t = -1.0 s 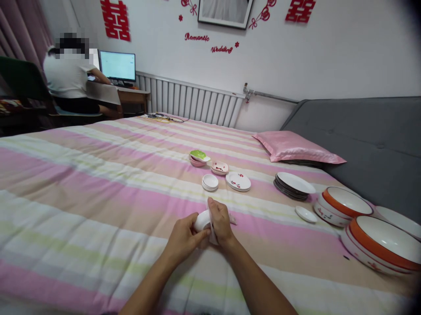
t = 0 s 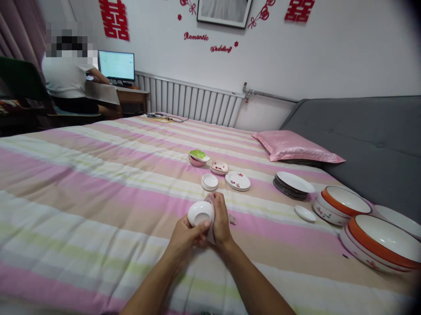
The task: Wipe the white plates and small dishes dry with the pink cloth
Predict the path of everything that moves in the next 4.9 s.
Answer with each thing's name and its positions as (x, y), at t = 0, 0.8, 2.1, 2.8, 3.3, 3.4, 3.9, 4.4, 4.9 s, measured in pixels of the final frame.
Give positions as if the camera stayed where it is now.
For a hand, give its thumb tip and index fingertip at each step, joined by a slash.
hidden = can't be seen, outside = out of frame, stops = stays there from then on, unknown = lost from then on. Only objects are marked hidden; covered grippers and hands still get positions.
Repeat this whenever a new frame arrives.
small white dish: (201, 215) (198, 217) (161, 198) (163, 199) (186, 208) (187, 208) (192, 204) (194, 205) (188, 203)
pink cloth: (210, 231) (210, 233) (192, 232) (201, 237) (202, 251) (203, 251) (204, 251) (205, 250) (202, 252)
left hand: (209, 221)/(205, 223) (212, 222)/(204, 227) (169, 200)/(164, 214) (170, 203)/(166, 214) (197, 213)/(189, 220) (198, 214)/(192, 219) (196, 209)/(200, 213) (200, 213)/(203, 219) (183, 203)/(190, 201)
right hand: (220, 197)/(210, 200) (214, 198)/(201, 201) (207, 210)/(197, 222) (219, 218)/(208, 211) (208, 209)/(205, 204) (202, 212)/(197, 210) (208, 199)/(199, 204) (209, 198)/(204, 190) (201, 206)/(197, 195)

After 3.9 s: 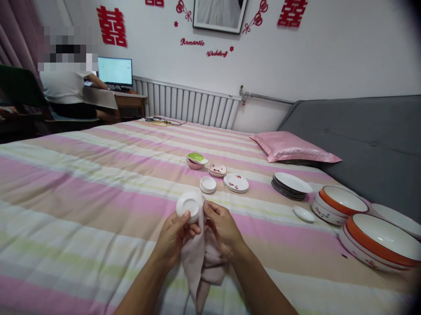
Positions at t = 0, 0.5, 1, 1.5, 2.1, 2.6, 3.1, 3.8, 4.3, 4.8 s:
small white dish: (189, 207) (192, 209) (185, 207) (184, 206) (193, 216) (191, 214) (191, 217) (187, 210) (192, 226) (192, 216)
pink cloth: (201, 255) (202, 254) (199, 256) (198, 263) (203, 259) stops
left hand: (193, 212)/(197, 217) (198, 216)/(201, 222) (181, 206)/(187, 205) (180, 207)/(191, 205) (187, 211)/(199, 224) (192, 211)/(197, 206) (200, 225)/(200, 212) (191, 215)/(192, 203) (204, 232)/(203, 226) (197, 220)/(192, 211)
right hand: (204, 202)/(196, 207) (206, 201)/(201, 194) (198, 209)/(193, 198) (196, 214)/(190, 202) (206, 205)/(199, 201) (202, 208)/(197, 201) (200, 212)/(198, 207) (201, 213)/(200, 207) (198, 220)/(196, 216) (205, 209)/(207, 203)

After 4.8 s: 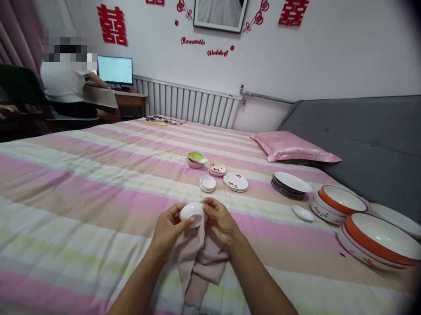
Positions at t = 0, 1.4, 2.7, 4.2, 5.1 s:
left hand: (196, 218)/(191, 209) (200, 219)/(201, 214) (192, 215)/(193, 205) (189, 214)/(187, 199) (199, 224)/(193, 199)
right hand: (204, 207)/(206, 201) (210, 199)/(201, 199) (199, 209)/(195, 199) (198, 217)/(205, 210) (205, 204)/(207, 203)

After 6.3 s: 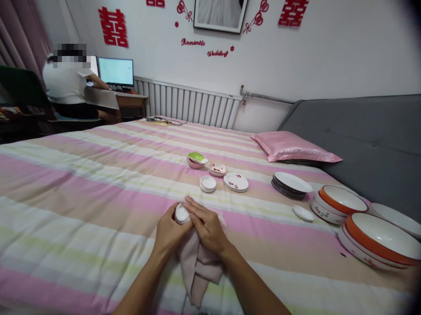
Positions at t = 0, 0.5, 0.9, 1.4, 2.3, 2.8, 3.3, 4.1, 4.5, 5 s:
small white dish: (182, 214) (185, 214) (191, 219) (193, 213) (197, 209) (195, 210) (191, 210) (186, 211) (187, 216) (190, 217)
left hand: (192, 217)/(186, 204) (197, 221)/(191, 202) (196, 227)/(195, 204) (199, 226)/(189, 203) (198, 221)/(196, 203) (192, 211)/(193, 201) (191, 210)/(192, 201) (185, 207)/(184, 201) (189, 210)/(189, 201) (197, 220)/(190, 201)
right hand: (191, 216)/(182, 203) (196, 213)/(186, 204) (199, 210)/(189, 203) (204, 204)/(204, 193) (209, 201)/(212, 203) (209, 200)/(209, 199) (205, 202)/(201, 207) (198, 207)/(195, 200) (196, 210)/(191, 202) (198, 210)/(193, 205)

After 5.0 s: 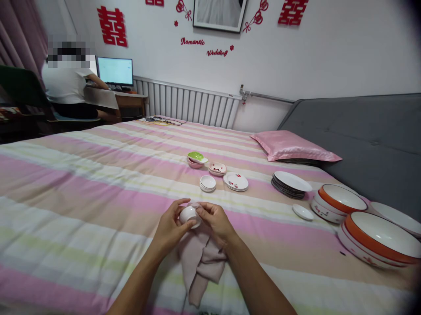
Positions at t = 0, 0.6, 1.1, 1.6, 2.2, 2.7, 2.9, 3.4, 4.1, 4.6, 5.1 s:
small white dish: (189, 217) (191, 216) (189, 218) (186, 218) (191, 210) (186, 207) (189, 205) (186, 204) (179, 204) (180, 211) (180, 216)
pink cloth: (200, 256) (200, 260) (200, 261) (200, 264) (200, 259) (198, 259) (199, 259) (196, 260) (197, 261) (197, 263) (197, 265)
left hand: (197, 219)/(190, 200) (194, 221)/(192, 215) (192, 222)/(188, 227) (189, 225)/(192, 218) (198, 217)/(193, 210) (187, 207)/(186, 202) (187, 207)/(185, 200) (188, 208)/(189, 201) (172, 200)/(182, 197) (171, 199)/(186, 199) (175, 200)/(190, 201)
right hand: (197, 210)/(193, 205) (196, 209)/(191, 208) (190, 219)/(186, 202) (185, 227)/(180, 204) (194, 214)/(195, 195) (194, 212)/(196, 200) (192, 213)/(195, 203) (193, 222)/(183, 212) (188, 223)/(179, 210) (186, 232)/(178, 205) (182, 237)/(174, 210)

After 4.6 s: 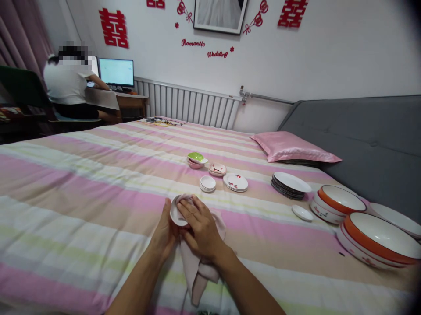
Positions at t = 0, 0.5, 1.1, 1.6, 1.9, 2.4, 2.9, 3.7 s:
left hand: (171, 199)/(186, 199) (175, 200)/(190, 201) (167, 198)/(180, 200) (171, 200)/(183, 200) (171, 200)/(184, 203) (169, 200)/(180, 201) (165, 199)/(174, 199) (169, 199)/(175, 201)
right hand: (186, 231)/(178, 204) (182, 236)/(174, 210) (182, 235)/(174, 217) (185, 238)/(179, 206) (181, 243)/(174, 212) (182, 241)/(178, 207) (180, 238)/(179, 208) (181, 237)/(178, 209)

